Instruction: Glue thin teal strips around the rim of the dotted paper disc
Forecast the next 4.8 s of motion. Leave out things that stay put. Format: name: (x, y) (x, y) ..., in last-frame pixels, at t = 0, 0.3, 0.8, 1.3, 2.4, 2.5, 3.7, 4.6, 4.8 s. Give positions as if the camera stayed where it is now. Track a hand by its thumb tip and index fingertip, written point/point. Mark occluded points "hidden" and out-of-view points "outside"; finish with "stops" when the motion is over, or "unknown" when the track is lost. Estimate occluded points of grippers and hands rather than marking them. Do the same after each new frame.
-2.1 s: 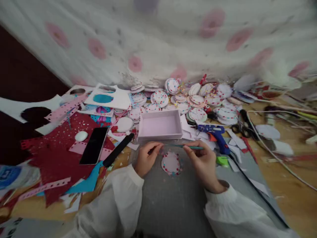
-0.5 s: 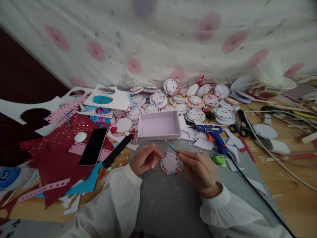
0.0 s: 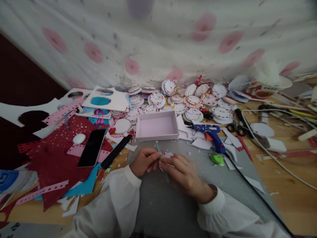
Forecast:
teal tweezers: (162, 162) (156, 160) (155, 163) (156, 169) (156, 171) (156, 171) (155, 165) (159, 159) (159, 159)
blue hot glue gun: (211, 132) (211, 132) (210, 131) (196, 139) (188, 142) (188, 142) (197, 137) (187, 138) (188, 138)
left hand: (161, 152)/(158, 164) (156, 151)/(157, 159) (157, 154)/(157, 162) (160, 163)/(157, 170) (161, 167)/(153, 172) (161, 167)/(153, 172) (158, 159)/(157, 166) stops
right hand: (169, 166)/(159, 168) (207, 139)/(206, 136) (203, 138)/(220, 138) (193, 146)/(201, 140) (190, 149)/(196, 143) (190, 149)/(195, 142) (195, 144)/(201, 137) (187, 148)/(190, 142) (187, 148)/(191, 143)

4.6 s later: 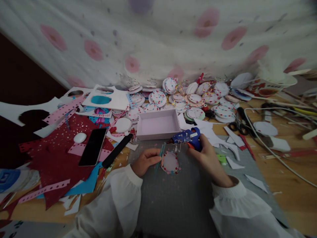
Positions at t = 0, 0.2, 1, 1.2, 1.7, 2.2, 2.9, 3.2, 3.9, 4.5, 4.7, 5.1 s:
teal tweezers: (160, 159) (160, 158) (156, 162) (156, 162) (153, 162) (151, 163) (162, 164) (177, 155) (184, 160) (181, 160) (181, 160) (181, 163)
blue hot glue gun: (189, 138) (189, 137) (187, 139) (187, 139) (197, 133) (212, 128) (211, 132) stops
left hand: (161, 158)/(160, 165) (162, 158)/(161, 166) (161, 158)/(158, 166) (161, 159)/(158, 167) (160, 157)/(157, 166) (158, 158)/(154, 166) (166, 156)/(165, 164) (164, 152)/(162, 163) (176, 177)/(169, 142) (176, 177)/(171, 144) stops
right hand: (189, 147)/(192, 141) (189, 148)/(192, 143) (188, 149)/(190, 143) (188, 148)/(189, 143) (194, 143)/(199, 139) (205, 133)/(221, 132) (164, 169)/(157, 174) (178, 159)/(173, 160) (182, 159)/(183, 161) (178, 161)/(179, 162) (179, 161)/(179, 161) (179, 165)/(178, 165)

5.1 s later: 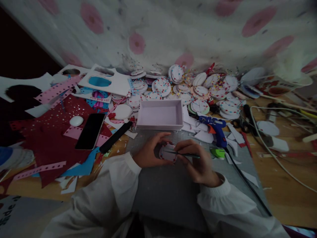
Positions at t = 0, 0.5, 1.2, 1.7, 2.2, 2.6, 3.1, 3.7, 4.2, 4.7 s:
teal tweezers: (182, 154) (182, 153) (184, 149) (183, 148) (183, 147) stops
left hand: (174, 166)/(172, 135) (174, 165)/(171, 135) (174, 166)/(171, 135) (174, 166)/(171, 135) (174, 167)/(171, 135) (174, 168)/(171, 135) (173, 170)/(172, 135) (160, 145)/(163, 149) (167, 151)/(166, 150) (167, 151)/(165, 150)
right hand: (180, 156)/(180, 156) (180, 155)/(183, 153) (182, 151)/(186, 150) (181, 150)/(185, 149) (182, 148)/(185, 147) (182, 147)/(185, 145) (183, 145)/(186, 144) (187, 144)/(190, 143) stops

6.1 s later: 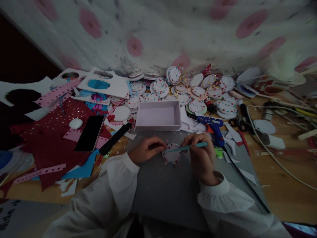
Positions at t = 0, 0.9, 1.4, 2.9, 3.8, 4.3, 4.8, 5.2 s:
teal tweezers: (187, 147) (183, 146) (192, 140) (183, 142) (180, 134) (178, 138) (179, 142) (177, 144)
paper disc with colorful dotted rim: (172, 154) (169, 145) (167, 154) (163, 154) stops
left hand: (166, 148)/(166, 150) (164, 147)/(162, 149) (164, 148)/(161, 153) (159, 142)/(158, 141) (157, 136)/(156, 138) (158, 138)/(157, 137) stops
right hand: (191, 146)/(194, 144) (186, 140)/(185, 140) (192, 137)/(191, 137) (185, 140)/(183, 141) (190, 131)/(187, 134) (183, 136)/(180, 138) (184, 136)/(182, 146) (179, 144)/(178, 143)

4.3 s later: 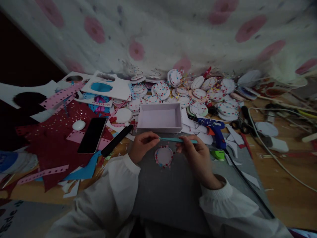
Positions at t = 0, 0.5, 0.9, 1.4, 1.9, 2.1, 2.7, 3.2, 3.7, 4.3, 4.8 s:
teal tweezers: (179, 140) (180, 144) (178, 146) (176, 149) (178, 150) (178, 150) (180, 154) (191, 151) (206, 142) (198, 141) (191, 142)
left hand: (159, 140)/(158, 139) (160, 143)/(159, 143) (158, 141)/(158, 141) (157, 141)/(158, 139) (159, 142)/(157, 141) (158, 143)/(156, 141) (158, 145)/(158, 146) (167, 156)/(166, 158) (162, 168)/(161, 167) (158, 169)/(156, 166) (150, 154)/(147, 152)
right hand: (184, 138)/(181, 140) (185, 138)/(183, 148) (181, 146)/(180, 145) (178, 155)/(177, 150) (180, 154)/(178, 150) (180, 154)/(179, 150) (180, 154)/(180, 153) (198, 142)/(195, 153) (220, 126)/(218, 145) (200, 133)/(205, 147) (197, 132)/(199, 143)

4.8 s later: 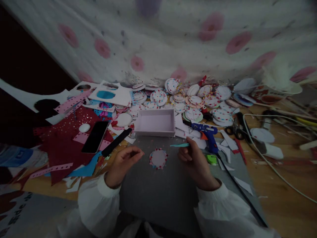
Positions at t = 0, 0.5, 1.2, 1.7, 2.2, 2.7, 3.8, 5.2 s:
teal tweezers: (181, 145) (178, 147) (178, 139) (182, 139) (169, 143) hidden hidden (171, 147)
shallow pale pink box: (155, 123) (155, 123) (155, 123) (155, 122) (157, 129) (157, 129) (156, 127) (154, 125)
left hand: (143, 154)/(140, 153) (143, 150)/(143, 150) (141, 131)/(138, 133) (141, 137)/(143, 128) (143, 141)/(145, 141) (144, 141)/(145, 142) (143, 140)/(146, 139) (152, 148)/(154, 148)
right hand: (186, 136)/(189, 147) (184, 137)/(185, 147) (187, 135)/(181, 137) (182, 139)/(184, 138) (167, 140)/(163, 141) (164, 139)/(162, 140) (166, 138)/(161, 139) (169, 145)/(170, 146)

